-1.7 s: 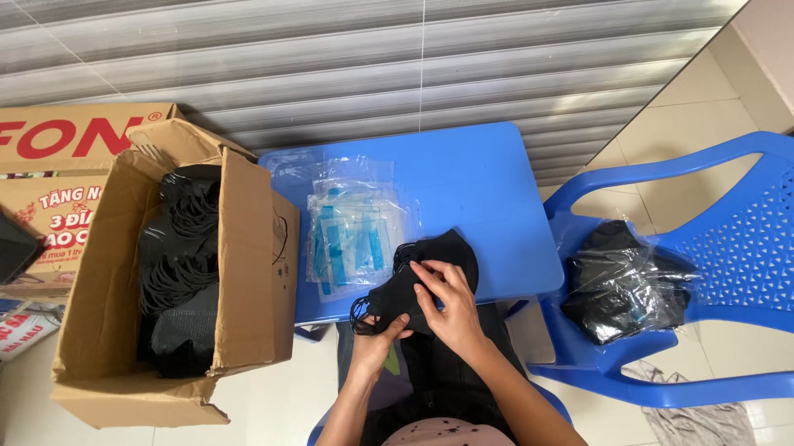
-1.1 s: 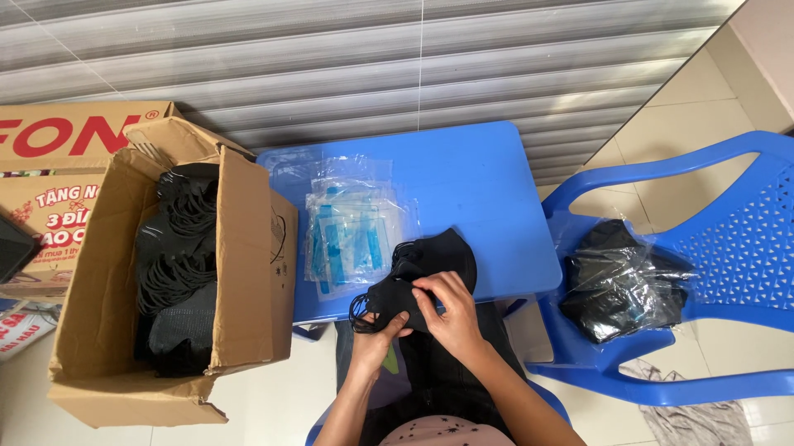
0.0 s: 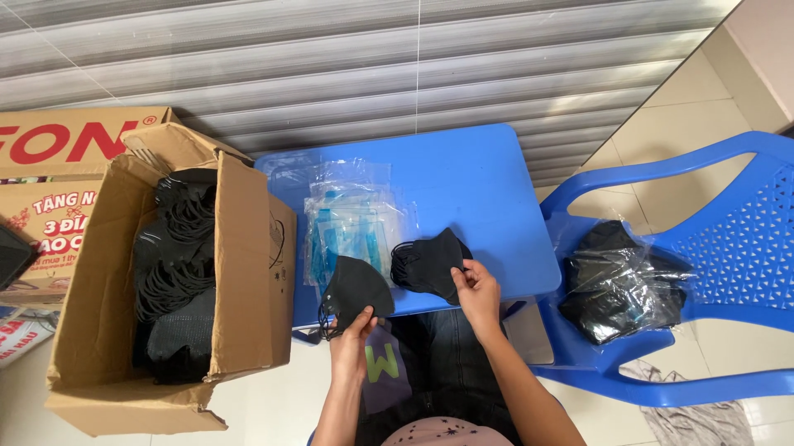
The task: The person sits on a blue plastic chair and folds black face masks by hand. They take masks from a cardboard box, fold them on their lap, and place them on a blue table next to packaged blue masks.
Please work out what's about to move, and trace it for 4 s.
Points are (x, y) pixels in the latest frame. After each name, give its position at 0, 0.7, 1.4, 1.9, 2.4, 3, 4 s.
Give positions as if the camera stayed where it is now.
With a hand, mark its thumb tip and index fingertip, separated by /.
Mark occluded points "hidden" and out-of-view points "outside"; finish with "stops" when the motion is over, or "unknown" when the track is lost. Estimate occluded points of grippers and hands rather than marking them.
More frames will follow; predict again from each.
small bunch of black face masks: (355, 292) (372, 293) (384, 295) (387, 294) (383, 295) (384, 285) (372, 292)
black face mask: hidden (374, 292) (390, 293) (393, 291) (390, 294) (388, 307) (436, 264)
left hand: (369, 311)/(365, 308) (384, 313)/(378, 307) (397, 316)/(393, 308) (397, 307)/(397, 302) (397, 308)/(391, 311) (402, 316)/(390, 316) (383, 314)/(377, 311)
right hand: (454, 270)/(460, 263) (455, 276)/(459, 255) (414, 301)/(419, 271) (422, 294)/(416, 270) (414, 299)/(411, 277) (414, 307)/(408, 301) (453, 278)/(464, 253)

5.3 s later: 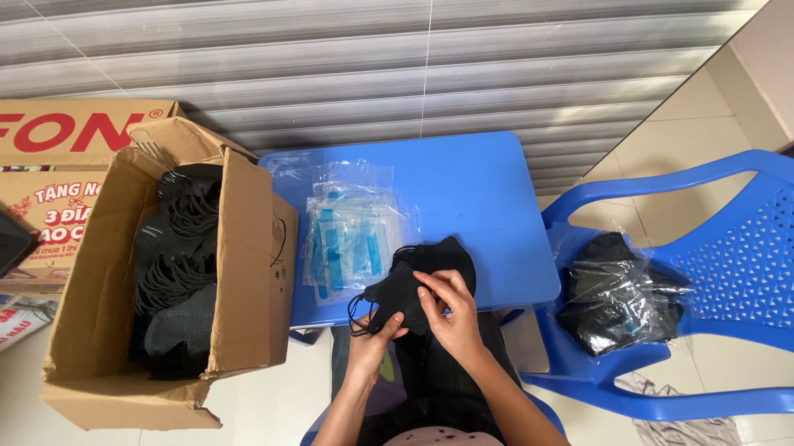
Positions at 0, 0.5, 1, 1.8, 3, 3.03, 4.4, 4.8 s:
small bunch of black face masks: (395, 301) (400, 308) (389, 289) (359, 289) (380, 287) (381, 286) hidden hidden
black face mask: (401, 299) (407, 307) (396, 300) (438, 269) (440, 269) (440, 269) hidden hidden
left hand: (403, 315)/(400, 314) (406, 321)/(395, 334) (396, 311)/(395, 311) (371, 311)/(365, 304) (390, 310)/(387, 304) (391, 309)/(387, 303) (378, 333)/(376, 318) (400, 321)/(400, 301)
right hand: (423, 290)/(416, 273) (423, 289)/(421, 279) (414, 310)/(417, 301) (461, 279)/(465, 276) (459, 283)/(475, 261) (459, 283)/(474, 261) (451, 274)/(454, 266) (449, 286)/(479, 257)

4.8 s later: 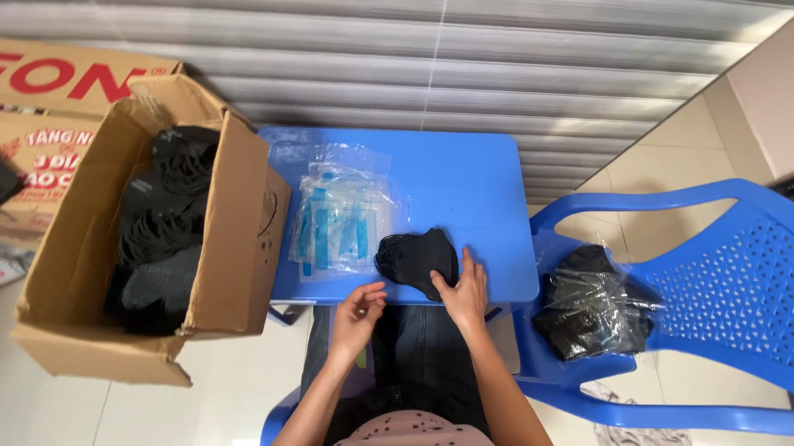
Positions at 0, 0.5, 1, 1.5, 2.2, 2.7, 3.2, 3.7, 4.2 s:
stack of black face masks: (418, 260) (425, 262) (414, 257) (413, 258) (416, 258) (418, 261) (409, 269) (411, 279) (440, 266)
left hand: (382, 304)/(383, 285) (418, 271)/(411, 228) (419, 281)/(423, 230) (422, 276)/(432, 246) (413, 276)/(431, 241) (412, 278)/(436, 244) (411, 256)/(374, 242) (396, 248)/(416, 257) (376, 254)/(363, 238)
right hand: (433, 276)/(465, 252) (424, 278)/(441, 262) (427, 277)/(437, 250) (430, 278)/(437, 251) (431, 277)/(440, 248) (430, 277)/(439, 251) (412, 274)/(420, 255) (406, 278)/(432, 258) (440, 264)/(453, 262)

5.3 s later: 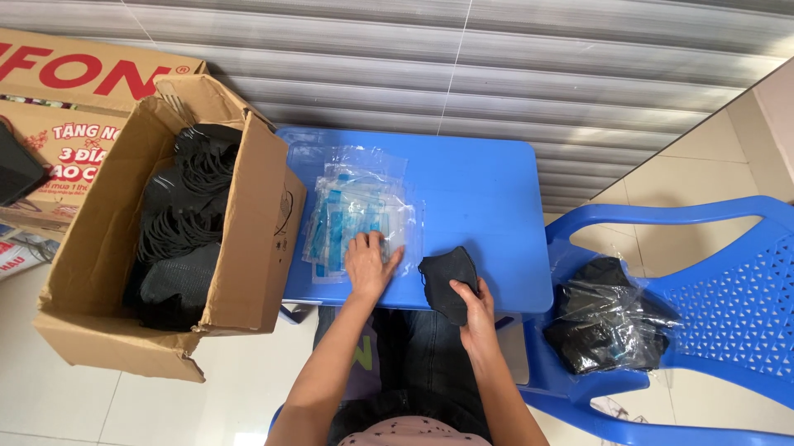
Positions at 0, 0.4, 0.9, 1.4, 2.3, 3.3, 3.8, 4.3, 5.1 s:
stack of black face masks: (449, 281) (450, 281) (416, 252) (407, 259) (413, 251) (399, 263) (412, 256) (398, 273) (455, 255)
clear plastic bag: (372, 225) (376, 224) (376, 223) (367, 226) (381, 235) (382, 246) (398, 245) (403, 271) (453, 258)
left hand: (399, 251)/(381, 240) (378, 243)/(377, 244) (381, 253)/(384, 251) (375, 248)/(378, 240) (415, 271)/(412, 271) (406, 269)/(397, 262) (367, 276)/(384, 261) (387, 268)/(385, 264) (383, 255)/(382, 237)
right hand: (446, 280)/(461, 275) (447, 278)/(463, 276) (415, 251)/(428, 243) (400, 261)/(411, 254) (407, 248)/(416, 237) (410, 282)/(421, 251) (426, 269)/(436, 243) (431, 263)/(443, 245) (456, 277)/(467, 260)

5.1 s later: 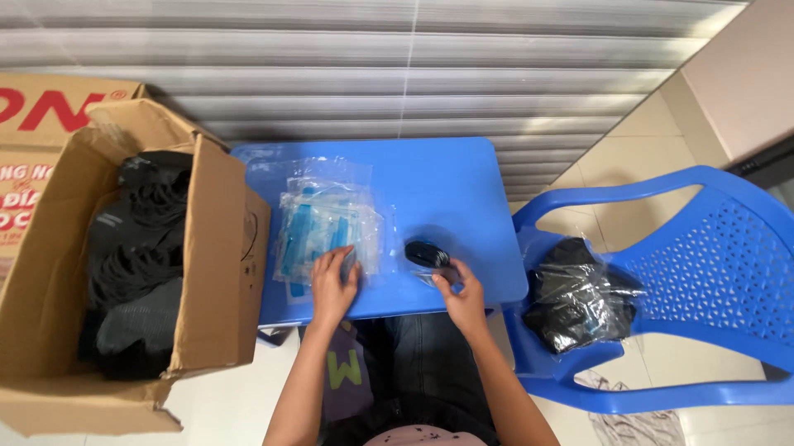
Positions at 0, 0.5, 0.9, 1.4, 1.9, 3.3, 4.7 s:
stack of black face masks: (428, 256) (476, 258) (565, 268) (561, 268) hidden hidden (563, 268)
clear plastic bag: (427, 260) (477, 258) (569, 269) (567, 268) hidden hidden (569, 267)
thick bunch of black face masks: (156, 186) (156, 186) (156, 186) (156, 186) (156, 186) (163, 163) (396, 271)
left hand: (357, 266)/(354, 248) (363, 266)/(361, 253) (361, 267)/(360, 254) (362, 266)/(360, 254) (350, 268)/(342, 247) (177, 161)/(101, 153) (404, 285)/(409, 251)
right hand: (432, 278)/(441, 260) (487, 271)/(503, 261) (556, 278)/(570, 283) (554, 280)/(570, 281) (535, 249)/(553, 236) (446, 245)/(443, 231) (414, 281)/(420, 253)

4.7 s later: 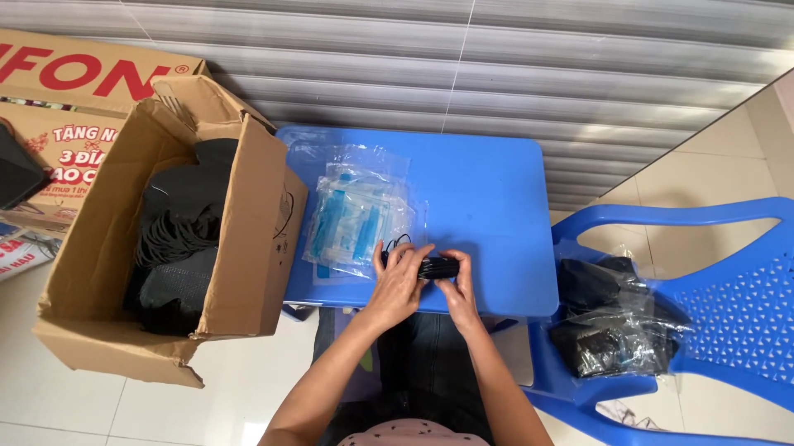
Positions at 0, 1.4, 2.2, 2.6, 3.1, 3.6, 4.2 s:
thick bunch of black face masks: (419, 265) (394, 254) (377, 254) (375, 254) (376, 256) (379, 255) (383, 298)
black face mask: hidden (405, 252) (448, 249) (461, 259) (467, 255) stops
black face mask: hidden hidden (384, 250) (382, 251) (383, 253) (386, 253) (390, 309)
left hand: (426, 281)/(434, 248) (412, 269)/(405, 266) (391, 266)/(384, 261) (388, 263)/(379, 254) (389, 268)/(380, 256) (391, 270)/(386, 262) (402, 319)/(388, 301)
right hand: (436, 278)/(445, 251) (418, 275)/(433, 242) (463, 262)/(463, 263) (479, 272)/(494, 258) (451, 278)/(458, 255) (451, 283)/(459, 260) (411, 350)/(419, 327)

